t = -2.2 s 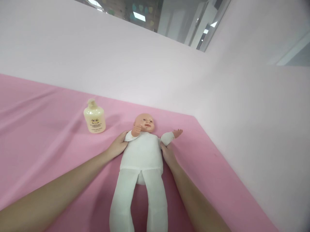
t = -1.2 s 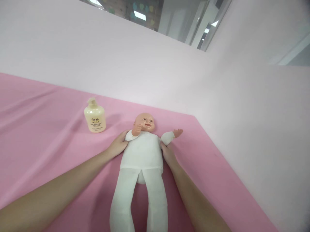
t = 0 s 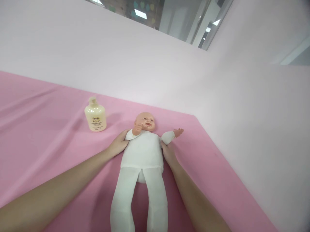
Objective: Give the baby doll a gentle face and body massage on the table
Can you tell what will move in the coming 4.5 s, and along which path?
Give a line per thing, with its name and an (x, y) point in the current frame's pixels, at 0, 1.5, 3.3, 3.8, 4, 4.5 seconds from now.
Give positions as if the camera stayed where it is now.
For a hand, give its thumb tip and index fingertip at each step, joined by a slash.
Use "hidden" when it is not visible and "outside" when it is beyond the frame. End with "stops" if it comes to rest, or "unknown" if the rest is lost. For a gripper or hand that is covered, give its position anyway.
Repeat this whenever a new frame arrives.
left hand: (133, 139)/(135, 131) (133, 139)/(135, 131) (133, 134)/(134, 127) (132, 138)/(136, 130) (132, 137)/(135, 128) (133, 133)/(133, 125)

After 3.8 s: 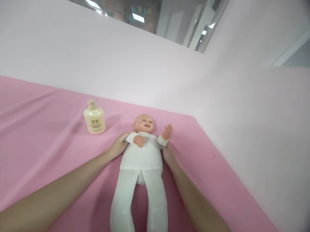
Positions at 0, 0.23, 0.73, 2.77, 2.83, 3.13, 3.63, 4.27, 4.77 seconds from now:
left hand: (131, 140)/(135, 132) (132, 139)/(134, 130) (132, 135)/(133, 126) (132, 139)/(134, 131) stops

